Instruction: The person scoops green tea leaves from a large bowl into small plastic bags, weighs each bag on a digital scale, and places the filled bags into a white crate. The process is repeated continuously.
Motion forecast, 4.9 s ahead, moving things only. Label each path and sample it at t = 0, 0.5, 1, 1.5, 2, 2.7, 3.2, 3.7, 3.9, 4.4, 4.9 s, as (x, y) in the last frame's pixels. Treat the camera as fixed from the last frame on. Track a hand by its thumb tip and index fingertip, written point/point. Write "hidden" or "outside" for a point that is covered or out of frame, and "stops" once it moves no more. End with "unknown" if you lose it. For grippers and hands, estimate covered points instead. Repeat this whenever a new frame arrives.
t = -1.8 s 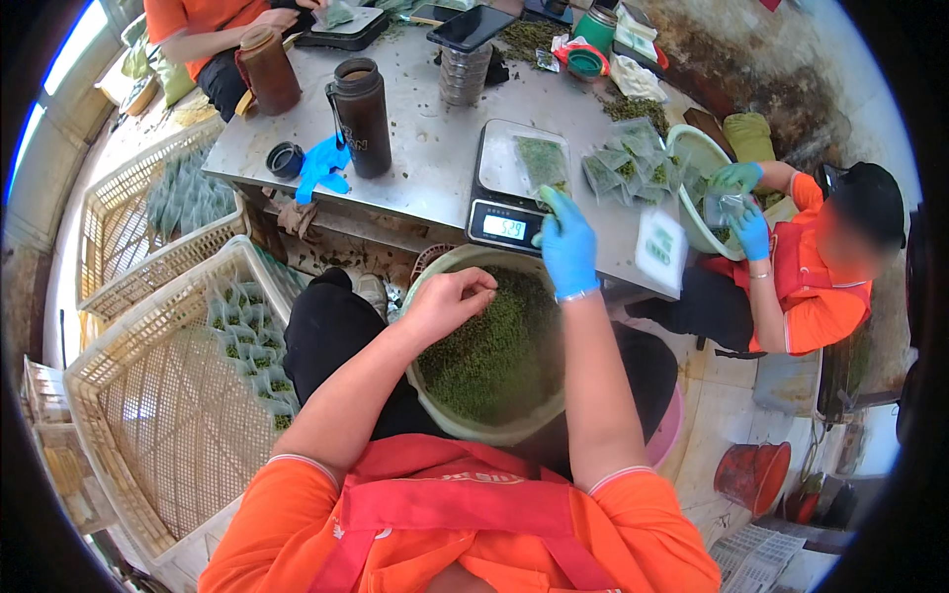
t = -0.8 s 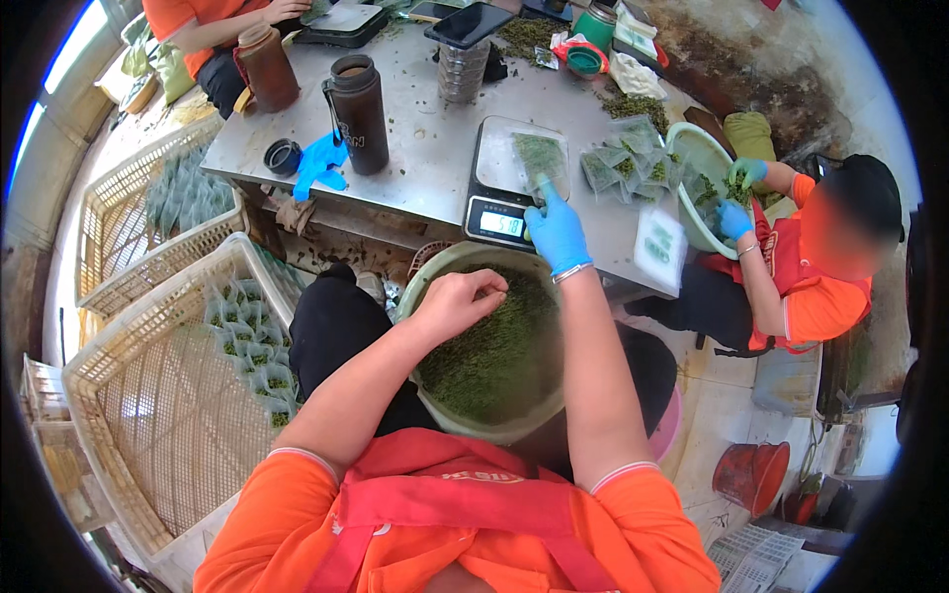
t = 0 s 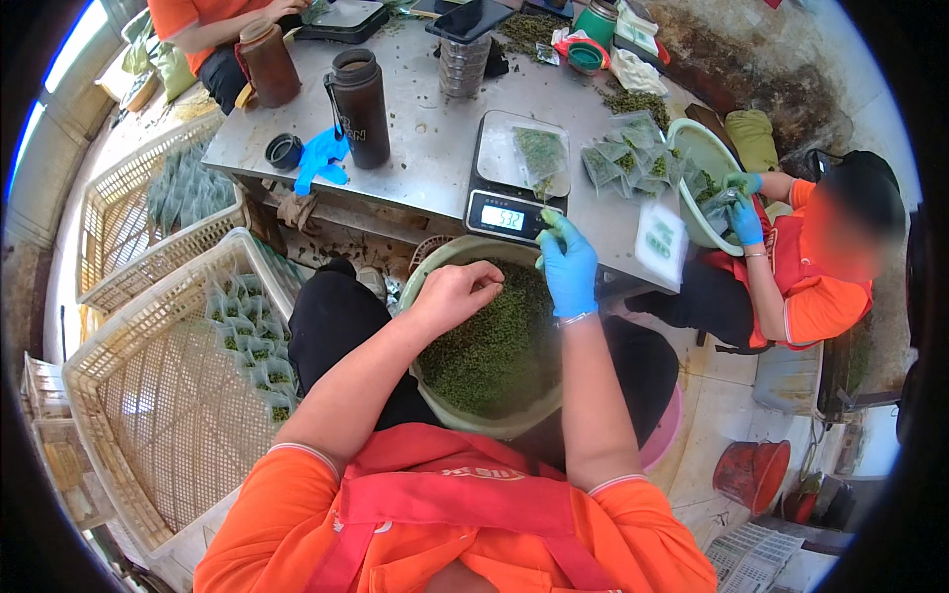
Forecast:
small clear bag of tea leaves: (538, 153) (538, 153) (538, 153) (525, 152) (459, 203) (461, 205) (438, 197) (426, 204) (294, 245) (237, 398) (251, 376)
small clear bag of tea leaves: (602, 165) (602, 165) (602, 165) (602, 165) (602, 165) (602, 165) (600, 157) (510, 147) (503, 154) stops
left hand: (495, 289)/(495, 278) (502, 293)/(501, 282) (465, 233)/(463, 223) (448, 205)/(435, 179) (449, 229)/(438, 191) (439, 224)/(447, 186) (453, 215)/(422, 187) (431, 201)/(411, 194) (298, 243)/(295, 229) (252, 391)/(236, 388) (268, 386)/(233, 370)
right hand: (541, 237)/(546, 212) (538, 215)/(551, 181) (544, 231)/(545, 215) (522, 180)/(522, 164) (461, 241)/(455, 221) (451, 245)/(443, 227) (609, 150)/(606, 140) (513, 191)/(528, 153) (540, 228)/(547, 200) (484, 335)/(478, 317) (472, 397)/(476, 392)

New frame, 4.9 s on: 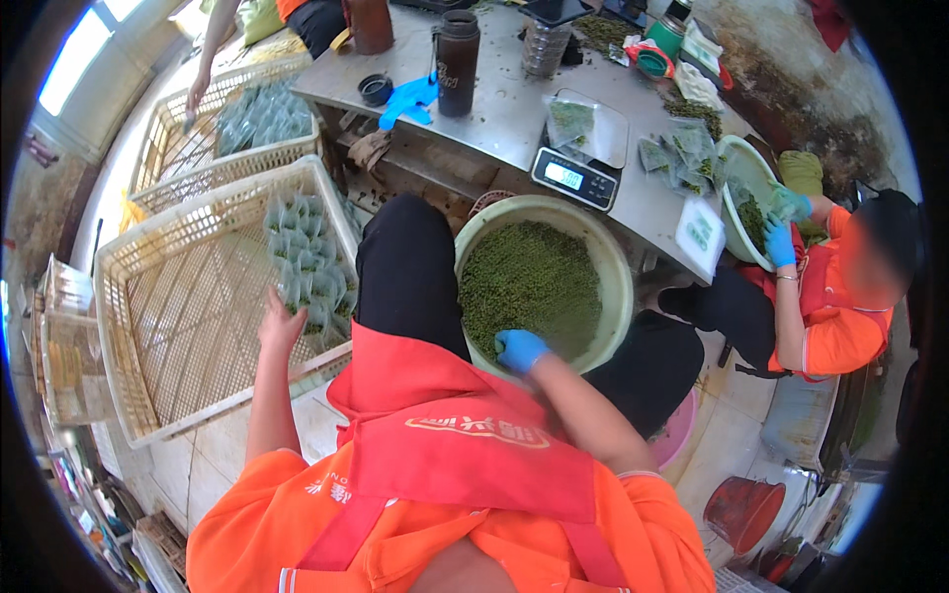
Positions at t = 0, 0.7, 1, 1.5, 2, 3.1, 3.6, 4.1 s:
small clear bag of tea leaves: (569, 123) (569, 123) (569, 123) (569, 123) (569, 123) (569, 123) (541, 127) (531, 161)
left hand: (303, 311)/(271, 291) (473, 205)/(472, 180) (503, 239)/(504, 231) (517, 277)/(522, 269) (525, 251)/(530, 255) (489, 157)/(487, 157) (505, 150)/(498, 128) (513, 187)/(507, 149)
right hand: (499, 354)/(504, 350) (566, 214)/(562, 200) (491, 352)/(502, 350) (527, 296)/(527, 293) (543, 251)/(540, 241) (577, 199)/(578, 179) (540, 152)/(539, 142) (522, 184)/(516, 165)

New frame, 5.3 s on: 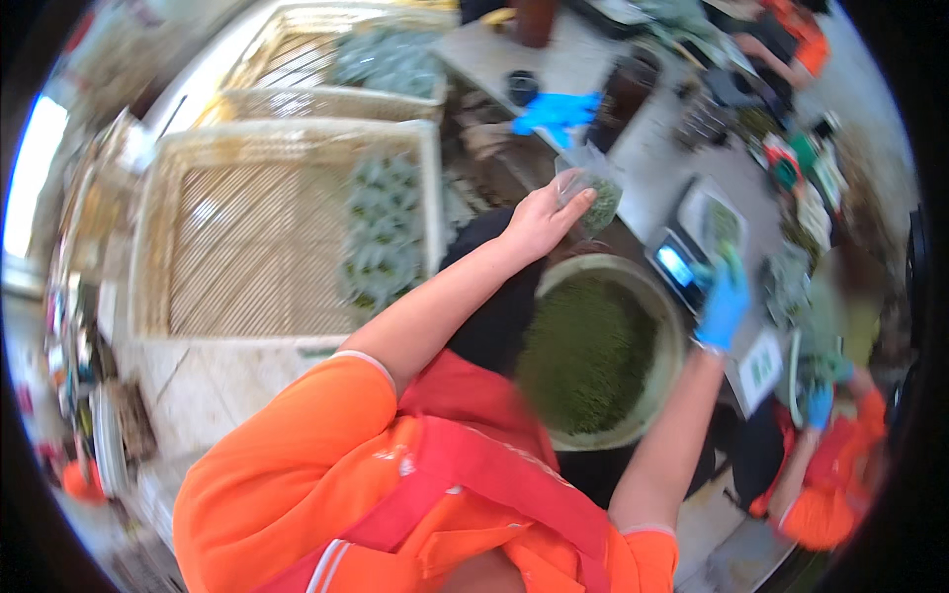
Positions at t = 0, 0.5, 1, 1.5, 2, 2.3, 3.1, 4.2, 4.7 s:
small clear bag of tea leaves: (593, 196) (340, 234) (358, 239) hidden hidden hidden hidden hidden hidden
left hand: (579, 197)/(567, 170) (352, 248)/(329, 229) (341, 230)/(324, 219) (339, 215)/(334, 204) (578, 260)/(592, 242) (628, 221)/(635, 212) (621, 219)/(626, 205) (629, 233)/(633, 222) (628, 231)/(630, 219)
right hand: (724, 263)/(726, 245) (651, 335)/(649, 318) (541, 395)/(545, 381) (570, 380)/(572, 372) (705, 288)/(706, 273) (629, 355)/(630, 344) (684, 295)/(703, 285) (659, 328)/(658, 326) (694, 321)/(698, 310)

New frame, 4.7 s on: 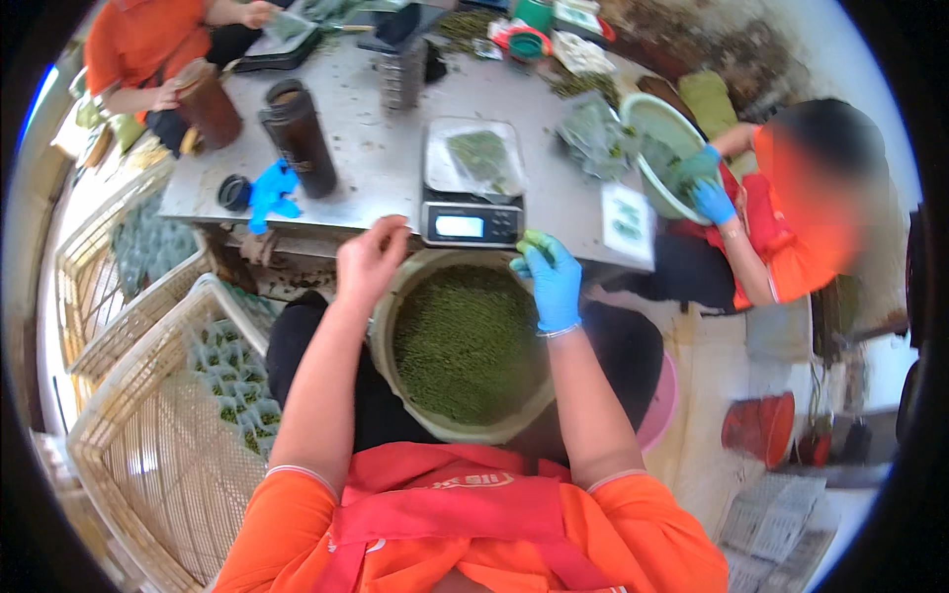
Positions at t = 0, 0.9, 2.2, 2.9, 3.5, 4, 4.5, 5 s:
small clear bag of tea leaves: (480, 159) (480, 159) (409, 220) (390, 211) (155, 361) (162, 372) (188, 368) (188, 368)
small clear bag of tea leaves: hidden hidden hidden (576, 125) (481, 164) stops
left hand: (402, 233)/(397, 221) (397, 236)/(398, 223) (407, 245)/(392, 209) (416, 231)/(375, 207) (188, 338)/(178, 327) (191, 357)/(185, 368) (184, 337)/(166, 331) (354, 237)/(346, 227)
right hand: (527, 248)/(524, 235) (517, 242)/(520, 221) (414, 256)/(399, 236) (595, 120)/(593, 104) (541, 267)/(535, 248) (511, 319)/(503, 302) (457, 411)/(468, 400) (477, 359)/(477, 360)

